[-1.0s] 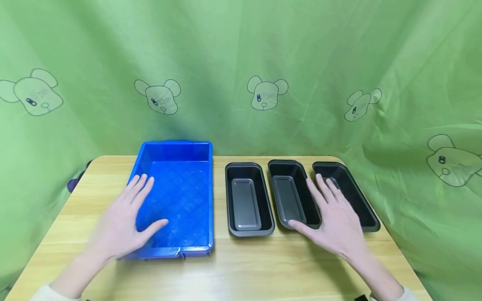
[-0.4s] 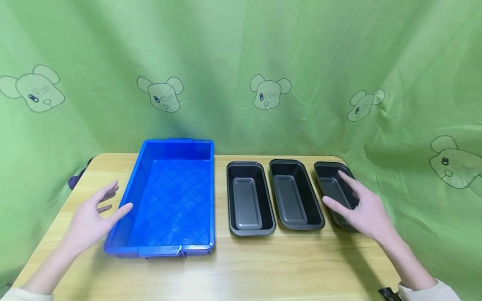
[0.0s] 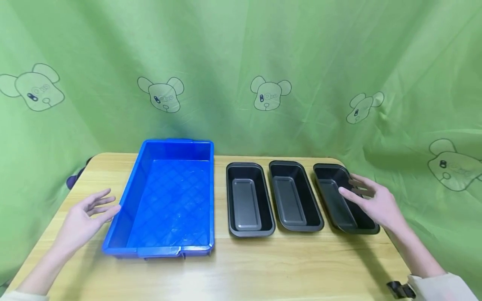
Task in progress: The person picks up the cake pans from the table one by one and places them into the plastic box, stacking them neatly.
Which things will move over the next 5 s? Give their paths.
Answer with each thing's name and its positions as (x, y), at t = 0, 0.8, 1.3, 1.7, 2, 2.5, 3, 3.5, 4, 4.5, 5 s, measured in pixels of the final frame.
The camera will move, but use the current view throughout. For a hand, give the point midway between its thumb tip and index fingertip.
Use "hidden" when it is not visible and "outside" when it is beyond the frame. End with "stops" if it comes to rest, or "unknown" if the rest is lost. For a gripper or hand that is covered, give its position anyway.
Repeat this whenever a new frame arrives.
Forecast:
black rectangular cake pan: (345, 198) (345, 198) (345, 198) (345, 198) (345, 198) (345, 198) (345, 199) (347, 195) (345, 189) (336, 180) (322, 174)
left hand: (130, 197) (136, 206) stops
right hand: (356, 181) (370, 186) (371, 192) (370, 193) (368, 192) (367, 193) (363, 194) (370, 191) (368, 186) (359, 180) (346, 174)

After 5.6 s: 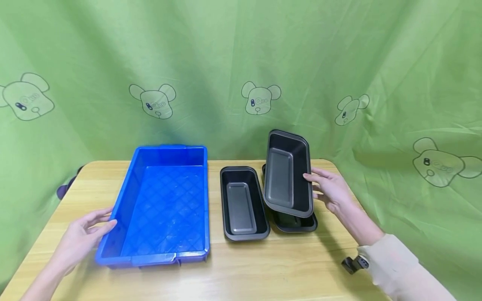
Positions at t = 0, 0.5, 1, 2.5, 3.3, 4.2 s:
black rectangular cake pan: (288, 173) (264, 173) (240, 177) (174, 185) (158, 193) (150, 201)
right hand: (313, 171) (291, 171) (269, 172) (209, 176) (193, 182) (183, 189)

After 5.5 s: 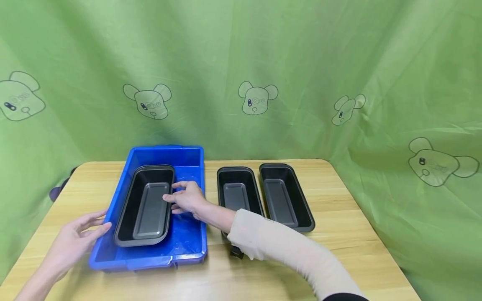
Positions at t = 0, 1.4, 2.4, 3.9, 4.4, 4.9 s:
right hand: (181, 189) (253, 182) (310, 179) (310, 192) stops

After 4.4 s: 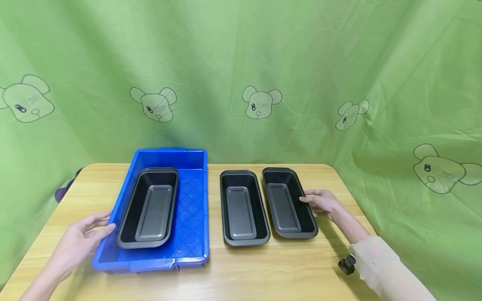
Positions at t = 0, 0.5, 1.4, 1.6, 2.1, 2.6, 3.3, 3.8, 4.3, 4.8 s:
black rectangular cake pan: (289, 202) (290, 202) (298, 203) (299, 203) (297, 198) (287, 191) (264, 185) (249, 185) (231, 187) (213, 189)
right hand: (312, 196) (311, 197) (320, 199) (321, 198) (321, 193) (311, 187) (290, 181) (276, 180) (260, 181) (242, 182)

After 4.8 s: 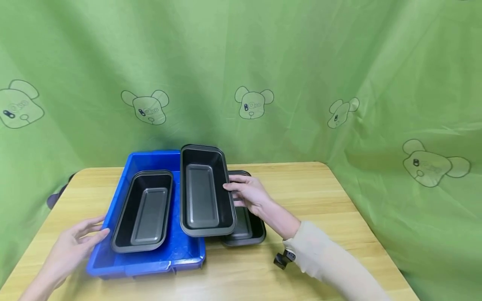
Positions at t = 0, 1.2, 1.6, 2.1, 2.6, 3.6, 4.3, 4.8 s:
black rectangular cake pan: (207, 190) (171, 195) (163, 198) (150, 199) (143, 203) (143, 209) stops
right hand: (236, 182) (205, 185) (196, 185) (185, 186) (178, 190) (177, 196) (177, 198) (185, 194)

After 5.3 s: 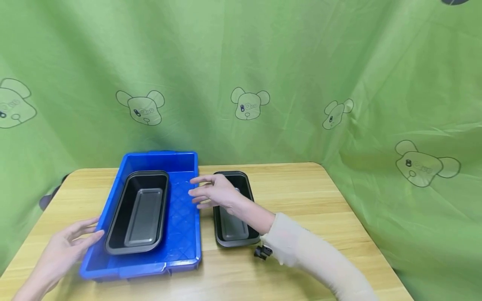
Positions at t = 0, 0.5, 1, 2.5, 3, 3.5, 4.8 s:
right hand: (202, 186) (229, 182) (256, 182) (259, 193) (257, 194) (257, 194) (266, 189)

